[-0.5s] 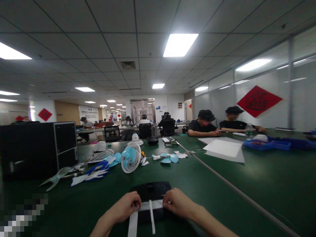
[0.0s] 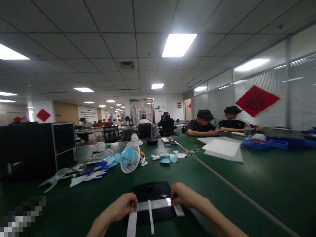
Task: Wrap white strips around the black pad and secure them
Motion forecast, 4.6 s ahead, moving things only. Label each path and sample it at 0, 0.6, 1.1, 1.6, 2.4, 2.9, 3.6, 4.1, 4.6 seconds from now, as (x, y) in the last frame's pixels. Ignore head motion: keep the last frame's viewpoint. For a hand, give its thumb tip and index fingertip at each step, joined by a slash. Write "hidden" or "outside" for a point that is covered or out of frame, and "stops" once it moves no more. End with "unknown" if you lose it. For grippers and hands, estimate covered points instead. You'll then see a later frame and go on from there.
black pad: (151, 199) (151, 199) (151, 199) (151, 199) (151, 199) (151, 199) (150, 201) (188, 187) (215, 196)
left hand: (131, 211)/(137, 209) (130, 210)/(136, 208) (129, 195)/(133, 194) (128, 187)/(128, 186) (118, 173)/(127, 175) (120, 174)/(124, 180) (123, 176)/(120, 181) (121, 178)/(119, 180) (112, 175)/(109, 182)
right hand: (176, 203)/(170, 205) (174, 200)/(170, 201) (170, 193)/(167, 195) (157, 185)/(152, 184) (163, 164)/(153, 170) (162, 166)/(153, 172) (150, 190)/(147, 189) (188, 174)/(187, 175) (217, 181)/(218, 182)

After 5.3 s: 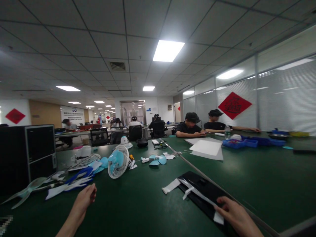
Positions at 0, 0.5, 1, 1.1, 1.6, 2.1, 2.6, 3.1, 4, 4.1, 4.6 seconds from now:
black pad: (201, 194) (201, 194) (201, 194) (201, 194) (201, 194) (203, 195) (189, 193) (149, 211) (141, 212) stops
clear band with white strips: (193, 190) (181, 171) (174, 154) (173, 153) (177, 168) (177, 168) (177, 168) (177, 168) (178, 164) stops
left hand: (99, 182)/(96, 189) (104, 188)/(102, 192) (100, 196)/(101, 198) (100, 197)/(101, 199) (99, 199)/(100, 201) (94, 194)/(94, 202) (96, 193)/(97, 198) (117, 194)/(118, 188) (126, 218)/(126, 196) (125, 217)/(125, 196) (125, 215)/(124, 195)
right hand: (215, 204)/(215, 202) (202, 173)/(199, 171) (189, 158)/(184, 156) (188, 164)/(183, 165) (199, 180)/(200, 180) (206, 182)/(205, 184) (191, 181)/(190, 184) (149, 198)/(147, 196) (176, 174)/(178, 171) (177, 173)/(178, 172) (183, 172)/(181, 173)

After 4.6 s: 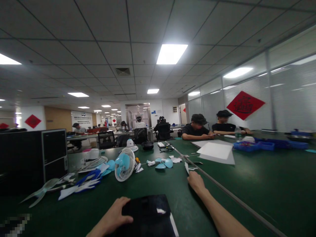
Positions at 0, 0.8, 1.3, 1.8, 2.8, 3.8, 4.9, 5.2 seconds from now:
clear band with white strips: (188, 167) (184, 157) (152, 170) (143, 193) (144, 221) (144, 222) (143, 219) (143, 220)
left hand: (132, 220)/(131, 200) (132, 219)/(131, 199) (116, 182)/(120, 179) (127, 189)/(130, 192) (129, 226)/(124, 228) (126, 227)/(125, 229) (135, 228)/(143, 233) (136, 228)/(142, 234)
right hand: (191, 177)/(189, 178) (193, 164)/(192, 166) (173, 177)/(175, 181) (165, 194)/(167, 197) (170, 217)/(171, 216) (171, 218)/(168, 215) outside outside

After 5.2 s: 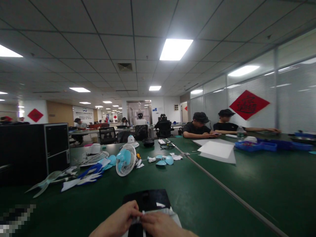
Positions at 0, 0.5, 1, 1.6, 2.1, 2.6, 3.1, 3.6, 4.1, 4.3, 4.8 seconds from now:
black pad: (147, 204) (147, 204) (147, 204) (147, 204) (147, 204) (147, 204) (147, 204) (146, 209) (147, 211) (154, 207) (203, 187)
left hand: (137, 221)/(142, 226) (132, 221)/(142, 226) (132, 222)/(143, 224) (134, 221)/(142, 225) (126, 224)/(134, 225) (124, 223)/(131, 225) (121, 201)/(121, 201) (106, 188)/(103, 198) (97, 198)/(98, 199) (98, 198)/(97, 202) (99, 199)/(98, 203)
right hand: outside/(143, 230) outside/(145, 236) outside/(143, 234) (149, 235)/(145, 228) (164, 227)/(159, 232) (173, 221)/(170, 229) (173, 214)/(167, 210) (154, 202)/(150, 196) (146, 200)/(144, 195) (157, 189)/(155, 187) (212, 178)/(212, 181)

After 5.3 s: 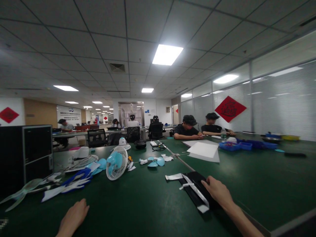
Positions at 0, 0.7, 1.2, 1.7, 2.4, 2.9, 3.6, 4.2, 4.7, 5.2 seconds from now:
black pad: (198, 190) (201, 191) (201, 191) (201, 191) (200, 189) (203, 189) (162, 202) (137, 214) stops
clear band with white strips: (192, 185) (192, 186) (180, 159) (174, 170) (174, 173) (174, 173) (174, 173) (174, 173) (174, 171) (179, 156)
left hand: (86, 205)/(86, 210) (87, 205)/(86, 209) (87, 205)/(87, 209) (86, 202)/(88, 206) (86, 200)/(88, 205) (85, 201)/(88, 204) (98, 197)/(96, 205) (124, 208)/(122, 192) (126, 215)/(124, 195) (126, 216)/(123, 196)
right hand: (204, 181)/(207, 186) (206, 198)/(204, 196) (189, 169)/(187, 169) (174, 181)/(173, 180) (206, 181)/(208, 186) (210, 177)/(211, 184) (164, 184)/(164, 189) (150, 187)/(147, 185) (174, 178)/(175, 177) (189, 164)/(187, 165)

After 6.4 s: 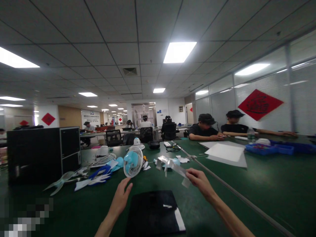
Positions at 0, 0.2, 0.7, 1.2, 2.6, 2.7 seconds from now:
clear band with white strips: (171, 165) (158, 178) (152, 194) (154, 215) stops
left hand: (131, 184)/(131, 178) (126, 178)/(130, 176) (139, 195)/(138, 198) (138, 219)/(138, 219) (141, 220)/(155, 221) (142, 220)/(156, 222)
right hand: (185, 173)/(184, 176) (177, 183)/(178, 188) (175, 196)/(174, 196) (179, 212)/(176, 211) (173, 208)/(170, 207) (166, 222)/(159, 218)

